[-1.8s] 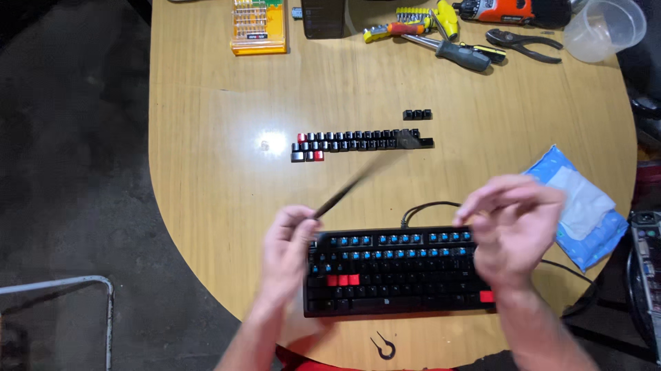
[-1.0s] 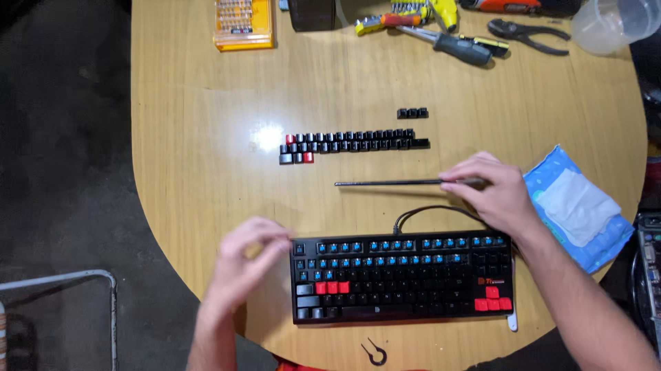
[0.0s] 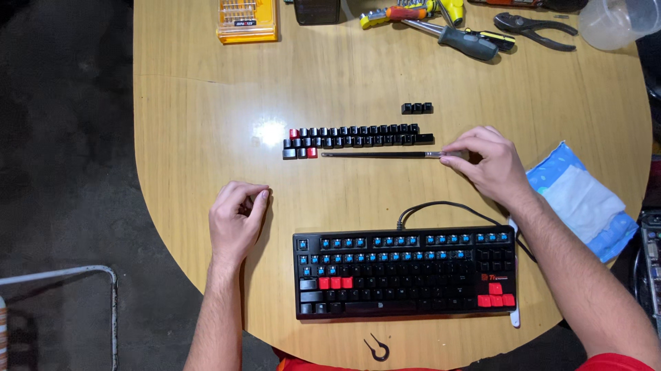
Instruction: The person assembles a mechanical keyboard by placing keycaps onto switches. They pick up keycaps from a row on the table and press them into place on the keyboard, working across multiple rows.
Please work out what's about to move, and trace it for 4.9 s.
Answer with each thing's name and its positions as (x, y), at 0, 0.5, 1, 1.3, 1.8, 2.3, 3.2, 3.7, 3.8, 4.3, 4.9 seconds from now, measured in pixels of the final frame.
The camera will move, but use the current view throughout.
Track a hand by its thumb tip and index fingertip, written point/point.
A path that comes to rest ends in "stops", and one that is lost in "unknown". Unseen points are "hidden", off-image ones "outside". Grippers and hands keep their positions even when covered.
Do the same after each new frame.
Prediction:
thin black paintbrush: (395, 155) (395, 150) (393, 149) (394, 149) (394, 149) (394, 148) (541, 182) (518, 216) (525, 216) stops
black ring keycap puller: (378, 349) (378, 349) (378, 349) (378, 349) (378, 349) (378, 349) (378, 349) (378, 349) (378, 349) (376, 347) (400, 346)
left hand: (265, 192)/(268, 188) (265, 192)/(268, 188) (265, 193)/(268, 189) (265, 192)/(268, 189) (265, 192)/(268, 189) (264, 192)/(268, 189) (266, 193)/(270, 193) (267, 194)/(267, 192) (265, 192)/(266, 193) (292, 272)/(292, 266) outside/(419, 353)
right hand: (442, 160)/(444, 150) (442, 153)/(444, 142) (440, 150)/(443, 139) (441, 149)/(443, 138) (440, 149)/(443, 139) (440, 149)/(443, 139) (607, 236)/(614, 231) (547, 265)/(554, 264) (552, 264)/(564, 268) (380, 362)/(381, 345) (393, 363)/(395, 346)

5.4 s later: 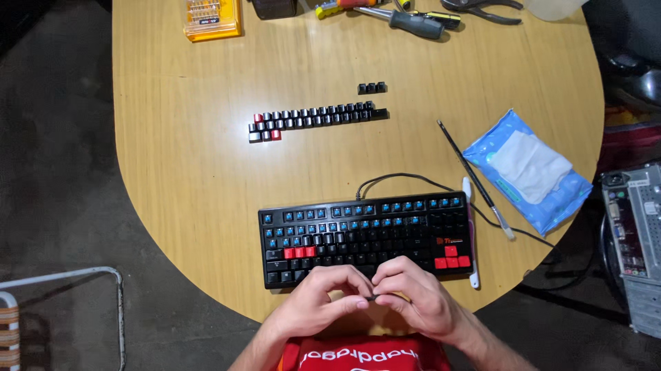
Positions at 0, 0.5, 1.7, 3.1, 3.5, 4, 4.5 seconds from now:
black ring keycap puller: (373, 297) (334, 271) (305, 241) (363, 245) hidden hidden hidden
black keycap: hidden hidden (293, 241) (311, 259) (313, 253) (292, 154) (288, 139)
left hand: (368, 302)/(368, 298) (329, 276)/(329, 276) (300, 287)/(258, 216) (316, 266)/(311, 254) (318, 261)/(316, 246) (235, 189)/(236, 178) (247, 187)/(246, 181)
right hand: (380, 301)/(376, 291) (323, 288)/(330, 263) (299, 251)/(298, 246) (351, 256)/(356, 238) (322, 263)/(321, 248) (296, 158)/(296, 147) (294, 146)/(297, 144)

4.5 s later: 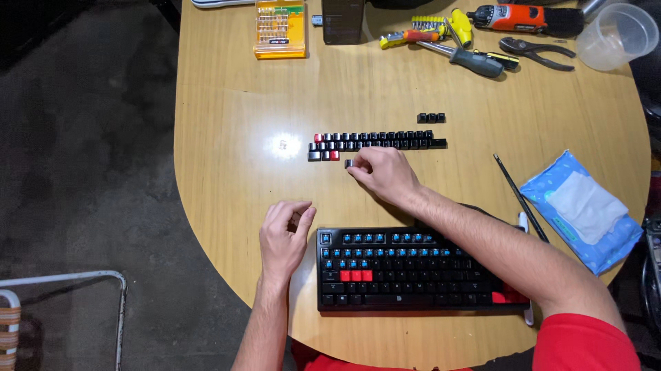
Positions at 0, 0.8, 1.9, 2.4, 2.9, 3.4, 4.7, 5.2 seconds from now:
black ring keycap puller: hidden hidden hidden (410, 281) (409, 304) (382, 267) (399, 271) (385, 266)
left hand: (313, 208)/(311, 203) (317, 211)/(316, 208) (317, 211)/(316, 208) (427, 292)/(414, 278) (411, 321)/(405, 318) (365, 323)/(330, 239) (366, 318)/(333, 238) (366, 317)/(336, 240)
right hand: (353, 171)/(356, 169) (350, 163)/(353, 162) (351, 164)/(354, 163) (446, 304)/(433, 281) (416, 324)/(413, 291) (379, 281)/(380, 268) (399, 287)/(405, 277) (384, 279)/(386, 271)

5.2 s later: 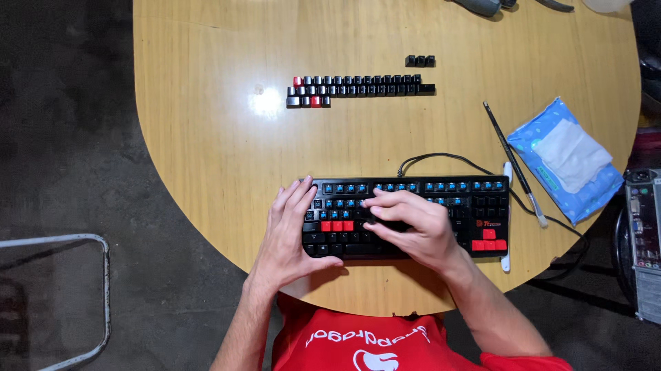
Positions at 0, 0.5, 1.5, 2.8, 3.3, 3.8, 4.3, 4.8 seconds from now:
black ring keycap puller: (368, 214) (362, 218) (392, 233) hidden (374, 150) stops
black keycap: hidden (357, 216) (387, 233) (348, 158) (346, 115) (338, 104) stops
left hand: (348, 264)/(317, 187) (347, 264)/(318, 188) (387, 241)/(383, 225) (349, 167)/(344, 141) (283, 116)/(276, 104) (286, 122)/(280, 111) stops
right hand: (365, 224)/(368, 215) (360, 225)/(363, 220) (396, 247)/(413, 232) (356, 166)/(352, 156) (350, 120)/(348, 109) (344, 112)/(347, 109) (343, 108)/(343, 103) (344, 108)/(343, 101)

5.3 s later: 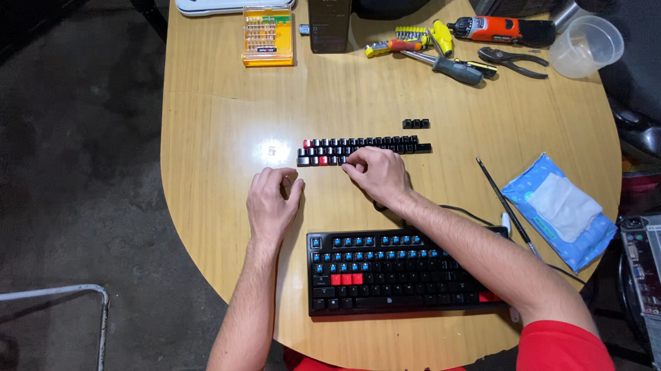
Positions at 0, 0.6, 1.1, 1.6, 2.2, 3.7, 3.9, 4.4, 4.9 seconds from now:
black ring keycap puller: (378, 206) (378, 206) (378, 204) (389, 198) (396, 256) (388, 273) (420, 281) (416, 284) (429, 257)
black keycap: hidden hidden hidden hidden hidden (382, 273) (414, 282) (412, 287) (382, 269)
left hand: (300, 183)/(294, 174) (299, 183)/(294, 175) (300, 183)/(294, 176) (352, 237)/(352, 230) (333, 259)/(321, 236) (348, 297)/(317, 238) (346, 288)/(317, 237) (409, 296)/(407, 281) (381, 278)/(377, 262)
right hand: (347, 167)/(347, 162) (345, 166)/(349, 163) (383, 211)/(375, 200) (391, 204)/(384, 191) (397, 273)/(396, 254) (389, 280)/(390, 281) (419, 298)/(426, 294) (418, 297)/(428, 287) (432, 271)/(438, 260)

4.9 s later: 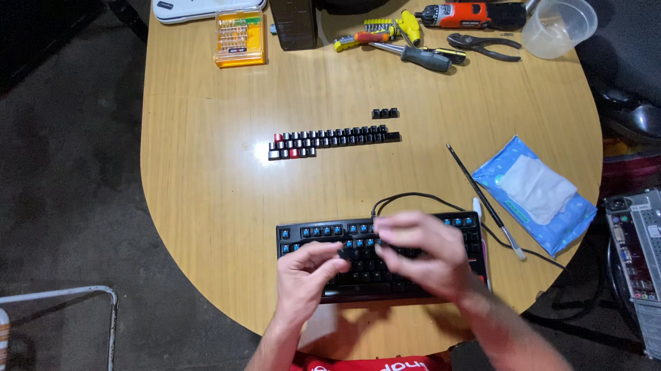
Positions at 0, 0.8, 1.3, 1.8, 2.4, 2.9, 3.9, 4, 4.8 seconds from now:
black ring keycap puller: (380, 237) (362, 202) (354, 187) hidden hidden hidden (356, 185) (359, 212) (363, 263)
black keycap: (345, 254) (331, 185) (332, 165) (322, 156) (320, 150) stops
left hand: (344, 262)/(340, 247) (331, 196)/(331, 178) (280, 165)/(278, 161) (252, 153)/(254, 161) (257, 156)/(259, 162) (256, 156)/(259, 163) (347, 220)/(342, 207) (362, 234)/(354, 218) (323, 292)/(296, 239)
right hand: (379, 249)/(382, 237) (337, 198)/(331, 179) (337, 170)/(336, 160) (327, 161)/(331, 158) (324, 157)/(329, 157) (325, 158)/(329, 155) (358, 187)/(353, 170) (360, 219)/(358, 192) (364, 268)/(363, 256)

